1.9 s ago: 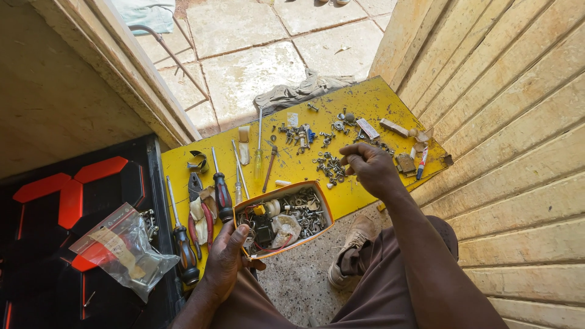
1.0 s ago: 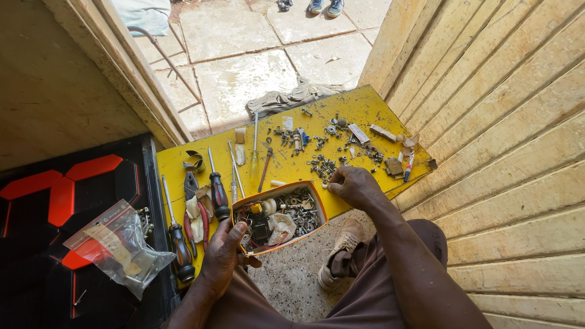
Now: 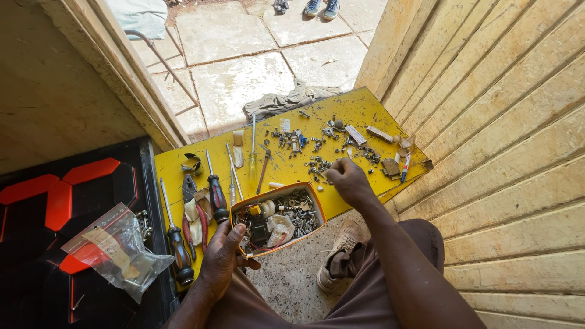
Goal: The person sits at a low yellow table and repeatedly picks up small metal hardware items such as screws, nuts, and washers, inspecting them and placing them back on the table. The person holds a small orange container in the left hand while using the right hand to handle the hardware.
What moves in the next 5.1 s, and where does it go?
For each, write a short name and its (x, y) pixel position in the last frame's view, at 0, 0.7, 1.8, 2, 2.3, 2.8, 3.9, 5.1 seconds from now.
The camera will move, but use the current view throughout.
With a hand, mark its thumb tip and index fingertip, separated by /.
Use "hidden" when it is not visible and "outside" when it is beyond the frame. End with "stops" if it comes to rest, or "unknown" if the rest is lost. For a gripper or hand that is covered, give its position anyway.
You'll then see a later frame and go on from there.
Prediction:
handful of small metal screws: (319, 168) (319, 168) (319, 168) (319, 168) (319, 168) (350, 170) hidden hidden
right hand: (329, 172)/(333, 175) (335, 174)/(334, 173) (328, 172)/(327, 176) (333, 172)/(330, 171) (325, 178)/(322, 175) (354, 161)/(343, 153) (331, 163)/(332, 159) (333, 162)/(334, 165)

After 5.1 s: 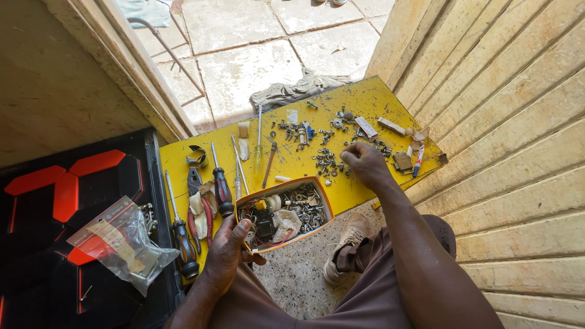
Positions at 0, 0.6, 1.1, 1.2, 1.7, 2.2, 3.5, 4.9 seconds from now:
right hand: (342, 154)/(343, 157) (330, 156)/(333, 152) (360, 140)/(354, 142) (359, 139)/(345, 139) (330, 154)/(334, 157) (343, 164)/(345, 160) (346, 173)/(348, 172) (315, 156)/(321, 158)

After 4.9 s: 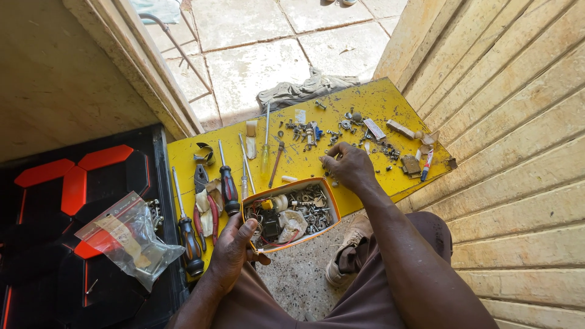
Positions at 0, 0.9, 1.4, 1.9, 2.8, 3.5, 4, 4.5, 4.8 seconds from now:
handful of small metal screws: hidden hidden (330, 166) (330, 166) (330, 166) (330, 166) (355, 161) hidden hidden
right hand: (322, 157)/(328, 158) (304, 175)/(288, 176) (348, 159)/(349, 156) (338, 166)/(338, 167) (332, 168)/(335, 166) (344, 157)/(344, 157) (359, 150)/(350, 144) (330, 161)/(325, 158) (328, 158)/(326, 158)

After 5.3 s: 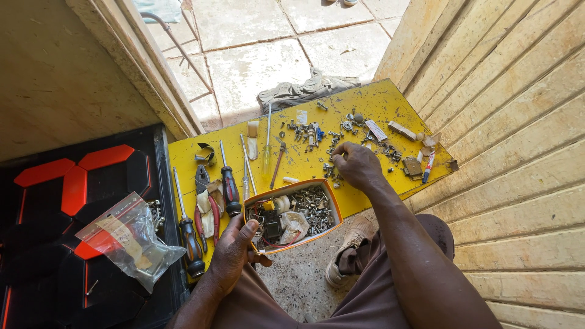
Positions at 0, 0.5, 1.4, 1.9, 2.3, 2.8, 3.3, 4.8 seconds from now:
right hand: (335, 156)/(333, 158) (333, 160)/(336, 162) (340, 147)/(329, 155) (328, 169)/(325, 166) (362, 150)/(351, 142) (335, 165)/(333, 161) (359, 145)/(346, 153) (343, 159)/(340, 164)

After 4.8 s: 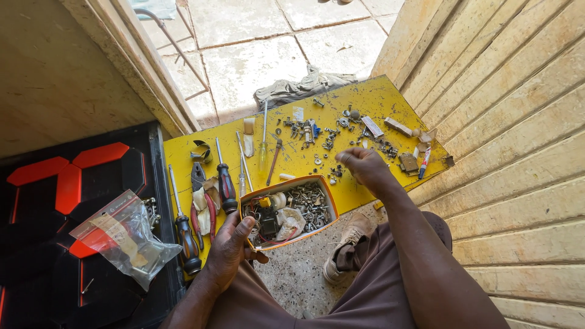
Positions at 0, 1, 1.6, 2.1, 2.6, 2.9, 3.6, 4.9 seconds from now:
right hand: (339, 156)/(337, 161) (309, 160)/(297, 172) (349, 154)/(346, 152) (324, 198)/(321, 200) (318, 200)/(316, 202) (318, 201)/(319, 204) (365, 168)/(366, 167) (354, 164)/(347, 157)

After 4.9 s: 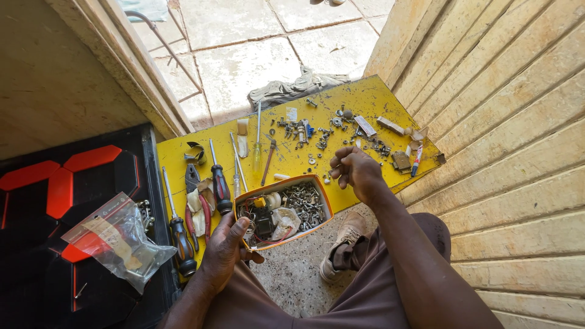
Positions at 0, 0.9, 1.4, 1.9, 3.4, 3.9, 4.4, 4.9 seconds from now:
left hand: (245, 218)/(245, 205) (243, 220)/(242, 205) (243, 218)/(245, 206) (242, 219)/(240, 205) (243, 216)/(250, 204) (242, 216)/(233, 204) (239, 217)/(228, 206) (239, 217)/(238, 203)
right hand: (347, 163)/(340, 155) (318, 172)/(317, 171) (334, 174)/(333, 174) (330, 174)/(336, 180) (362, 129)/(353, 125) (362, 146)/(359, 145) (401, 143)/(395, 143) (371, 165)/(373, 165)

